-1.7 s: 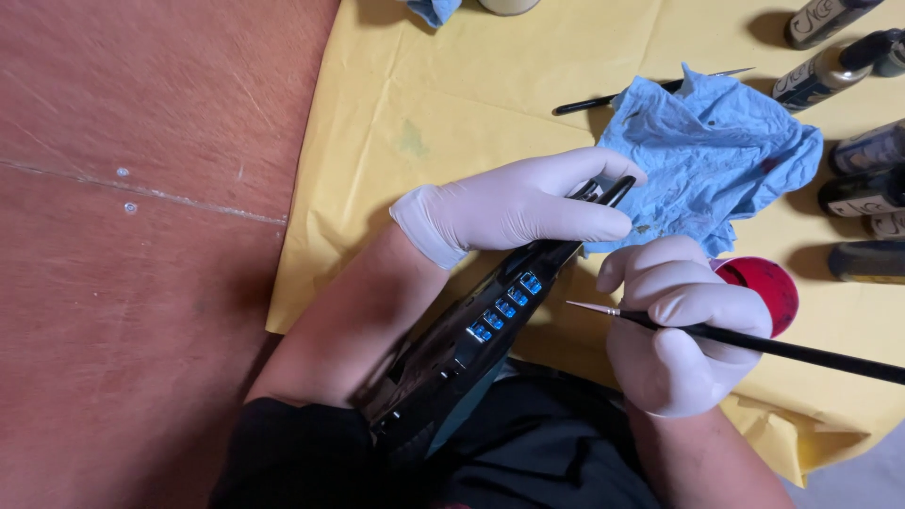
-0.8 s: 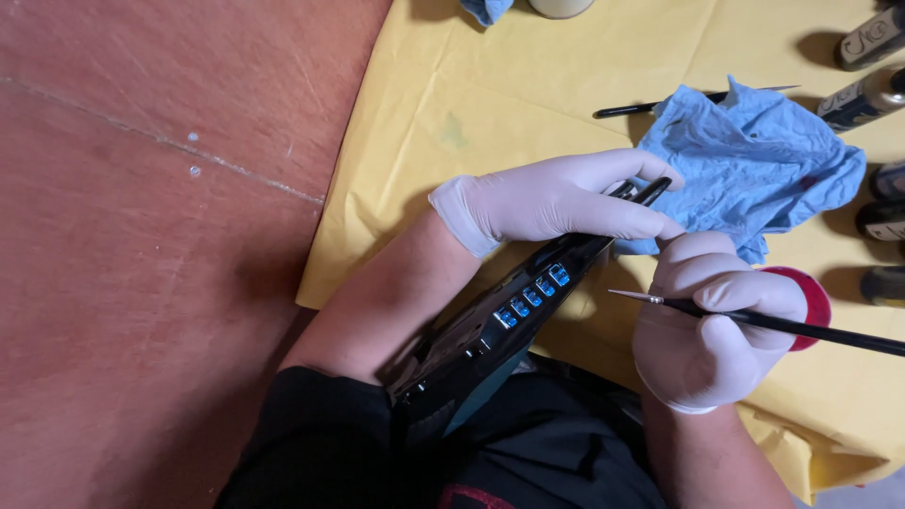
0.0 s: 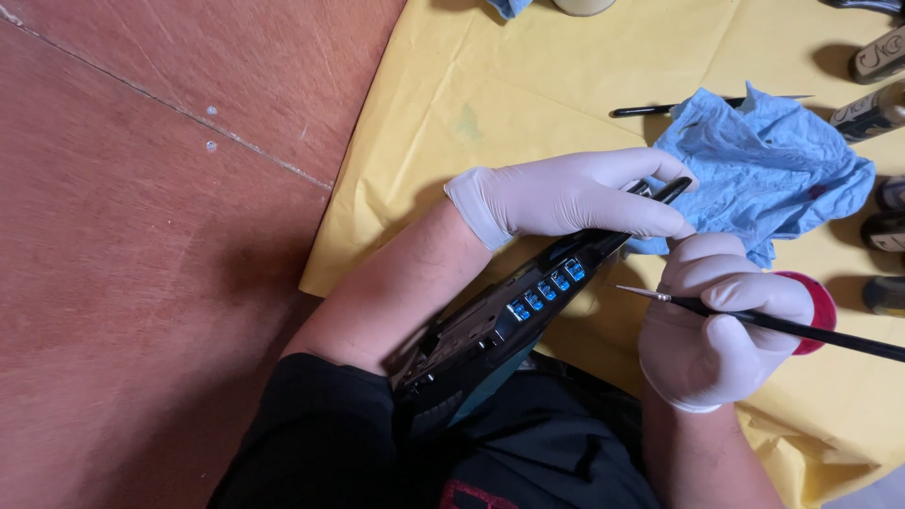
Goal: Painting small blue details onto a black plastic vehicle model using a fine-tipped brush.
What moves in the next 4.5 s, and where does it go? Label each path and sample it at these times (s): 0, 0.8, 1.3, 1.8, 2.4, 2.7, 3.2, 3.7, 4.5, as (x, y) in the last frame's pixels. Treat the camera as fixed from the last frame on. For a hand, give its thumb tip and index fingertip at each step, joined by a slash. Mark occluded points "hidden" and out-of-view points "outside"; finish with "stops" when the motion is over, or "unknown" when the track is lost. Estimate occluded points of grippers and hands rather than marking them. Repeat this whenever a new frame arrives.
glossy black plastic vehicle model with blue details: (513, 320) (527, 315) (562, 303) (572, 360) (581, 366) stops
long black fine-tipped paintbrush: (778, 324) (803, 370) (797, 462) outside outside outside stops
left hand: (684, 227)/(676, 213) (665, 165)/(660, 146) (551, 85)/(542, 51) (584, 178)/(565, 131) (604, 190)/(581, 142) stops
right hand: (712, 314)/(721, 305) (749, 351)/(766, 340) (720, 399)/(750, 405) (659, 460)/(676, 447) (636, 448)/(655, 432) (631, 448)/(651, 436) (627, 439)/(642, 433) stops

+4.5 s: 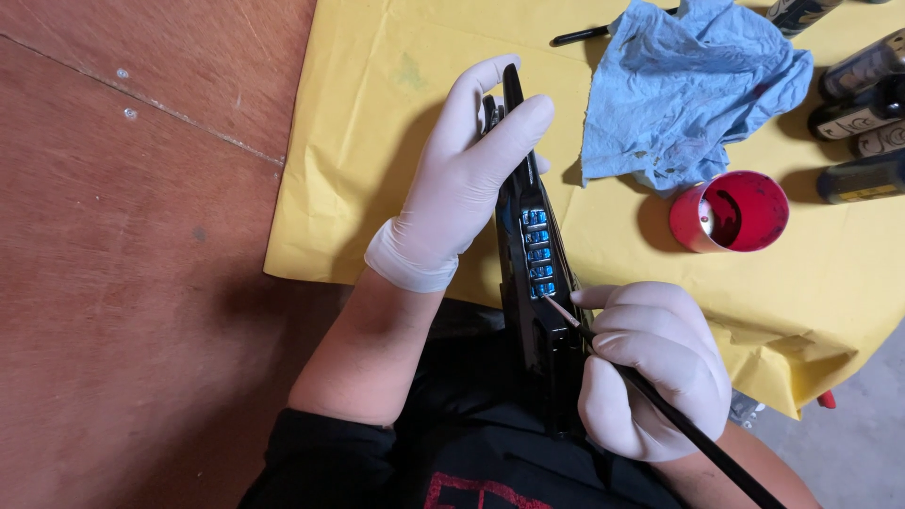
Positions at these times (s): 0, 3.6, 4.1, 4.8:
glossy black plastic vehicle model with blue details: (546, 297) (534, 282) (526, 274) (529, 270)
long black fine-tipped paintbrush: (670, 410) hidden outside (833, 230)
left hand: (541, 101)/(521, 62) (523, 79)/(501, 43) (509, 81)/(501, 48) (498, 83)/(501, 48)
right hand: (596, 352)/(609, 342) (842, 363)/(848, 370) outside (782, 207)/(785, 199)

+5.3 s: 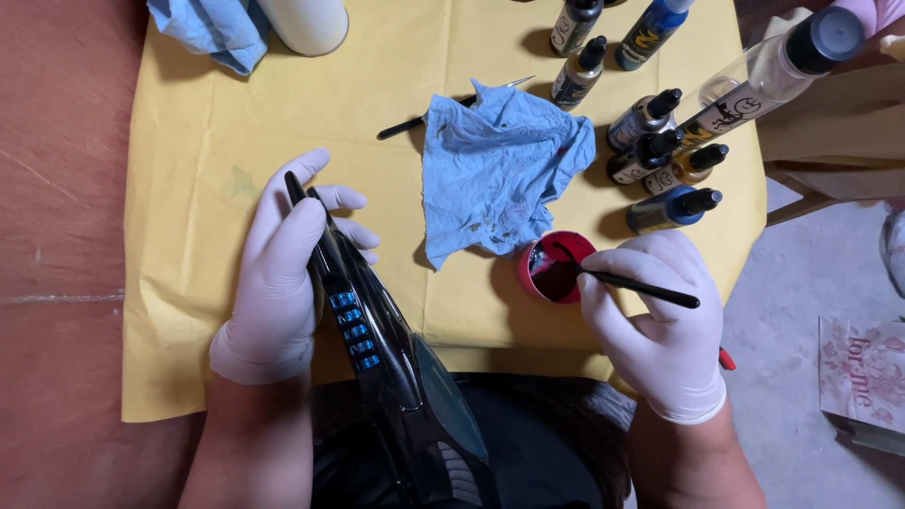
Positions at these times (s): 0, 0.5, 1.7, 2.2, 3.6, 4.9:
glossy black plastic vehicle model with blue details: (394, 363) (392, 364) (397, 378) (388, 363) (324, 364) (326, 357)
long black fine-tipped paintbrush: (629, 284) (626, 287) (611, 375) (496, 220) (452, 206) (449, 209)
left hand: (315, 201)/(322, 158) (315, 202)/(321, 160) (322, 208)/(330, 161) (335, 187)/(341, 141) (385, 187)/(381, 198) (385, 183)/(406, 179)
right hand: (590, 268)/(589, 264) (583, 273)/(584, 270) (579, 370)/(594, 352) (455, 236)/(453, 234) (402, 238)/(404, 234) (389, 237)/(398, 238)

